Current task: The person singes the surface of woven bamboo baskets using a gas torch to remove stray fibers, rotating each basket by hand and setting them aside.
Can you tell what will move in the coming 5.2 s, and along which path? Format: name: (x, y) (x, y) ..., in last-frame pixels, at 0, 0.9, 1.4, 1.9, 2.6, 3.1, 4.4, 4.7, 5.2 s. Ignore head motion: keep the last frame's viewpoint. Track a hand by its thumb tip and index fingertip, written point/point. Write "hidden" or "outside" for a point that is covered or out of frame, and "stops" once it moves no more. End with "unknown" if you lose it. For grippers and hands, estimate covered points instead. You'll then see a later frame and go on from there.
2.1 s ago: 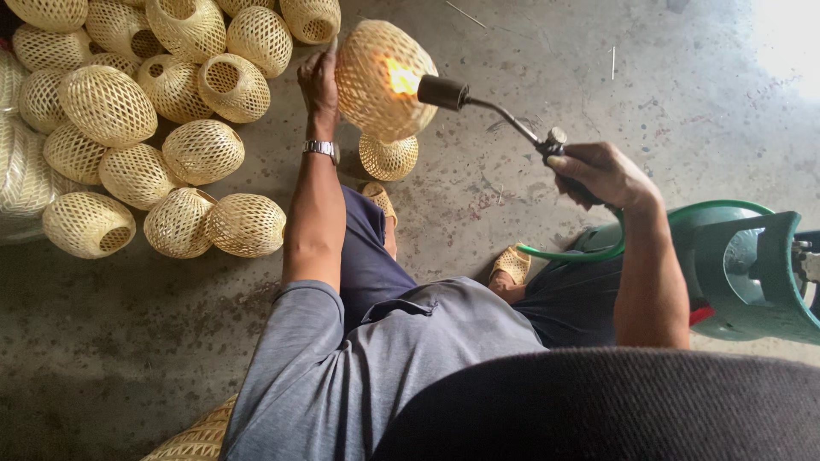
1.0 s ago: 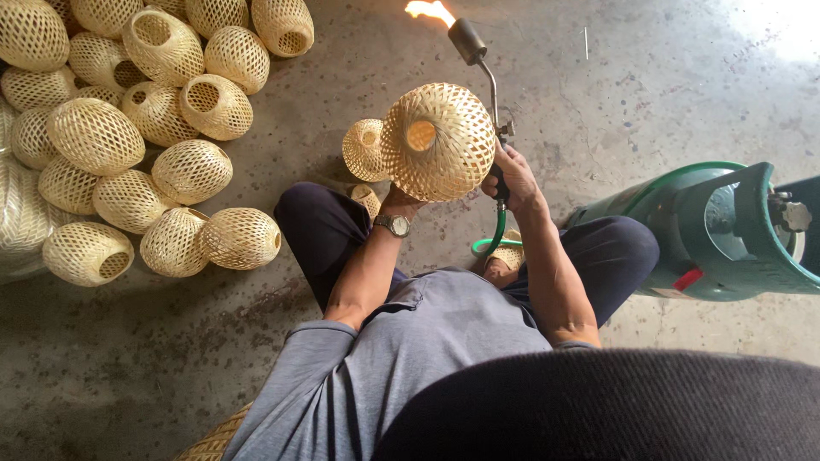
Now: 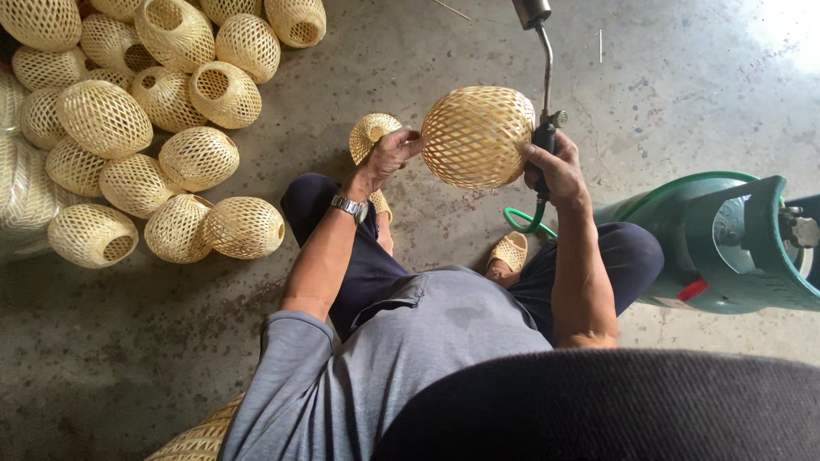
gas torch with green hose: (547, 87) (467, 128) (472, 122) (467, 127) (471, 122) (464, 139) (562, 90) (550, 65) (542, 89)
woven bamboo basket: (478, 137) (358, 52) (333, 40) (344, 34) (333, 43) (333, 41) (415, 63) (458, 96) (416, 70)
left hand: (425, 142)/(429, 140) (351, 86)/(346, 79) (313, 75)/(305, 67) (321, 67)/(317, 49) (295, 70)/(285, 48) (313, 75)/(324, 78) (371, 97)/(370, 87) (414, 127)/(416, 116) (364, 98)/(369, 80)
right hand: (528, 146)/(533, 146) (478, 171)/(486, 186) (485, 173)/(491, 189) (485, 171)/(491, 189) (486, 171)/(491, 187) (488, 180)/(494, 197) (542, 136)/(542, 135) (538, 94)/(526, 92) (529, 132)/(536, 136)

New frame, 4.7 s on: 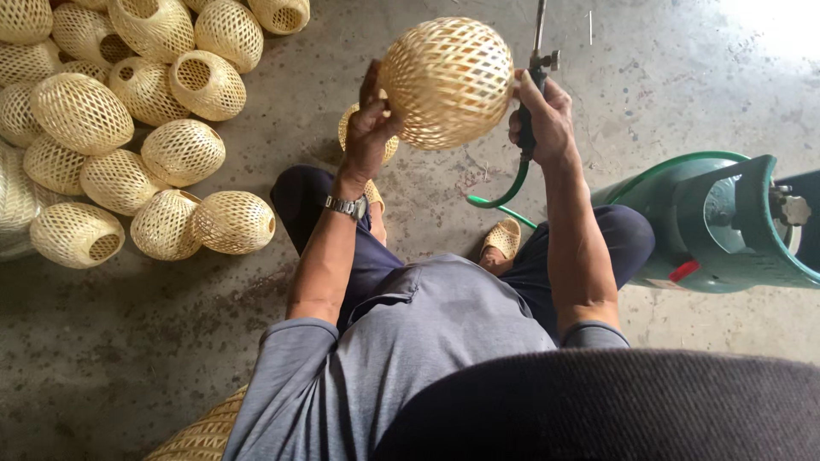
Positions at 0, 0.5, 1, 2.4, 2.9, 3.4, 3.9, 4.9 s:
gas torch with green hose: (538, 49) (531, 74) (483, 120) (528, 106) (580, 88) (564, 88) (531, 104) (527, 94)
woven bamboo basket: (446, 83) (402, 58) (353, 42) (366, 75) (367, 99) (355, 60) (354, 44) (366, 42)
left hand: (402, 117)/(403, 105) (350, 88)/(354, 70) (331, 73)/(329, 60) (342, 85)/(338, 87) (322, 84)/(331, 78) (363, 115)/(365, 94) (339, 101)/(369, 92) (317, 84)/(317, 71)
right hand: (527, 79)/(514, 78) (519, 119)/(525, 123) (503, 160)/(507, 177) (559, 137)/(570, 162) (625, 114)/(616, 132) (598, 117)/(592, 137) (560, 132)/(566, 158) (553, 133)/(559, 159)

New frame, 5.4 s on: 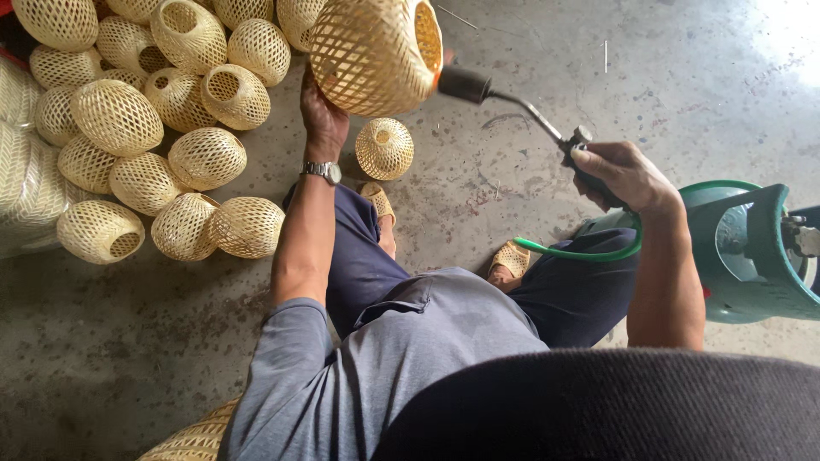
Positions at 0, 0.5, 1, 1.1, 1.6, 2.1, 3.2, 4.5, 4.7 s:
gas torch with green hose: (545, 124) (544, 125) (547, 115) (551, 110) (553, 108) (543, 106) hidden (571, 73) (592, 75)
woven bamboo basket: (377, 53) (377, 65) (382, 82) (381, 84) (380, 93) (374, 81) (371, 69) (398, 99) (419, 124)
left hand: (313, 71)/(324, 52) (311, 64)/(326, 46) (315, 67)/(336, 59) (315, 66)/(335, 60) (317, 64)/(336, 59) (316, 69)/(336, 58) (309, 65)/(328, 56) (359, 89)/(372, 101) (390, 109)/(400, 115)
right hand: (576, 153)/(572, 176) (576, 149)/(583, 178) (582, 137)/(585, 162) (581, 137)/(594, 168) (586, 133)/(595, 164) (579, 132)/(585, 161) (563, 149)/(583, 175) (581, 114)/(581, 137) (592, 114)/(585, 134)

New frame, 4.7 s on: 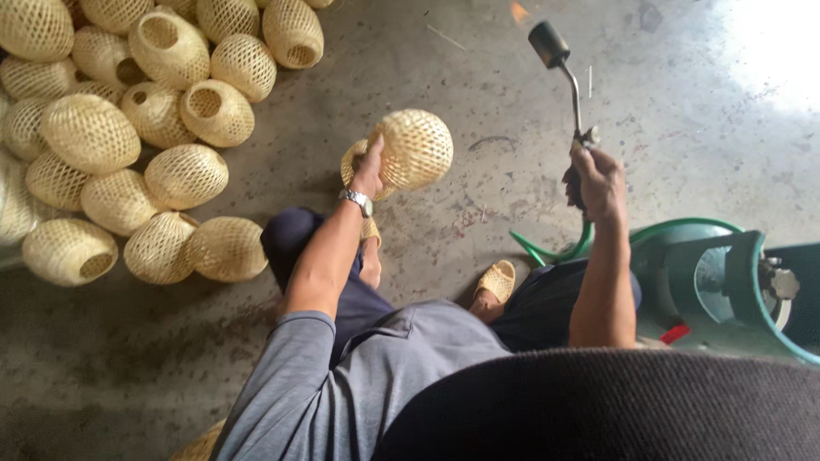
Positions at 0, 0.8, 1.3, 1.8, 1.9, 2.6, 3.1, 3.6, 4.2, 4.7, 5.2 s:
gas torch with green hose: (577, 109) (598, 118) (589, 123) (586, 131) (578, 130) (501, 126) (488, 128) (494, 137) (490, 145) (487, 151) (479, 153)
woven bamboo basket: (411, 149) outside hidden hidden hidden hidden hidden hidden hidden hidden hidden
woven bamboo basket: (359, 166) (364, 154) (428, 36) outside stops
woven bamboo basket: (227, 248) (227, 248) (227, 248) (227, 248) (227, 248) (227, 248) (138, 274) (157, 251) (192, 241) (198, 230) (258, 83)
left hand: (382, 128)/(391, 134) (373, 181)/(341, 144) (446, 94)/(428, 73) (306, 146)/(287, 125) (267, 191)/(240, 178) (259, 289)/(212, 299) (243, 240)/(195, 257) (240, 236)/(190, 241) (261, 250)/(219, 248) (248, 229)/(240, 240) (256, 86)/(263, 90)
right hand: (576, 146)/(569, 164) (592, 165)/(580, 180) (586, 170)/(575, 189) (581, 172)/(571, 192) (576, 170)/(566, 189) (503, 166)/(504, 184) (492, 169)/(494, 186) (497, 177)/(498, 193) (493, 182)/(494, 198) (490, 189)/(493, 205) (479, 193)/(480, 206)

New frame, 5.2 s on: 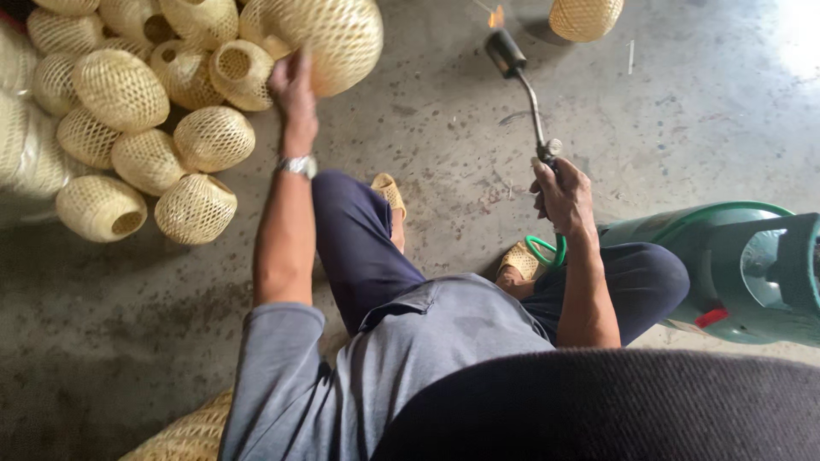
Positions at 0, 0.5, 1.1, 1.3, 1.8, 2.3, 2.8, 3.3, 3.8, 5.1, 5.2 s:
gas torch with green hose: (537, 122) (480, 128) (482, 128) (499, 119) (522, 127) (534, 130) (549, 128) (527, 122) (509, 123) (517, 118) (502, 129)
woven bamboo basket: (323, 38) (360, 42) (360, 42) (359, 45) (363, 49) (371, 75) (387, 96) (384, 77) (375, 64) (375, 51) (371, 51)
left hand: (303, 51)/(308, 57) (320, 61)/(327, 54) (311, 66)/(333, 63) (308, 66)/(337, 61) (300, 58)/(328, 45) (303, 50)/(321, 36) (335, 59)/(332, 78) (344, 49)/(335, 82) (322, 48)/(330, 79) (311, 57)/(334, 53) (309, 58)/(332, 57)
right hand: (535, 164)/(534, 179) (488, 173)/(494, 188) (500, 167)/(503, 181) (514, 162)/(514, 183) (544, 166)/(545, 190) (564, 168)/(565, 194) (580, 160)/(584, 187) (552, 154)/(561, 180) (532, 157)/(541, 181) (539, 155)/(541, 182) (528, 158)/(534, 184)

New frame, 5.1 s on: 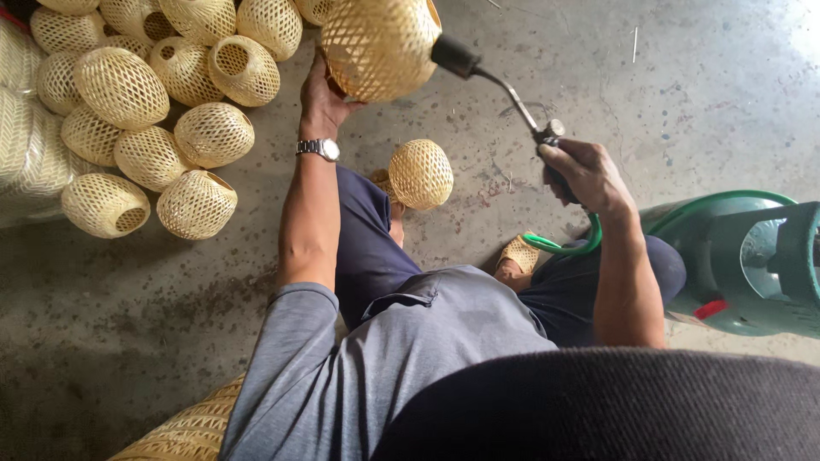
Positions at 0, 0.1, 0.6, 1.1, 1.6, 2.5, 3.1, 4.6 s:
gas torch with green hose: (524, 111) (508, 123) (513, 115) (538, 124) (533, 146) (592, 74) (550, 91) (512, 144)
woven bamboo basket: (381, 44) (376, 43) (373, 39) (379, 48) (389, 69) (448, 79) (469, 149) (404, 37)
left hand: (316, 50)/(340, 45) (315, 51)/(337, 49) (315, 55)/(349, 55) (324, 50)/(350, 42) (326, 43)/(346, 44) (402, 81)/(420, 77) (442, 140)/(449, 134) (372, 68)/(379, 64)
right hand: (545, 150)/(548, 177) (535, 153)/(540, 179) (529, 152)/(533, 179) (566, 160)/(565, 186) (566, 173)/(570, 197) (566, 126)/(568, 133) (539, 132)/(530, 137) (527, 193)/(536, 199)

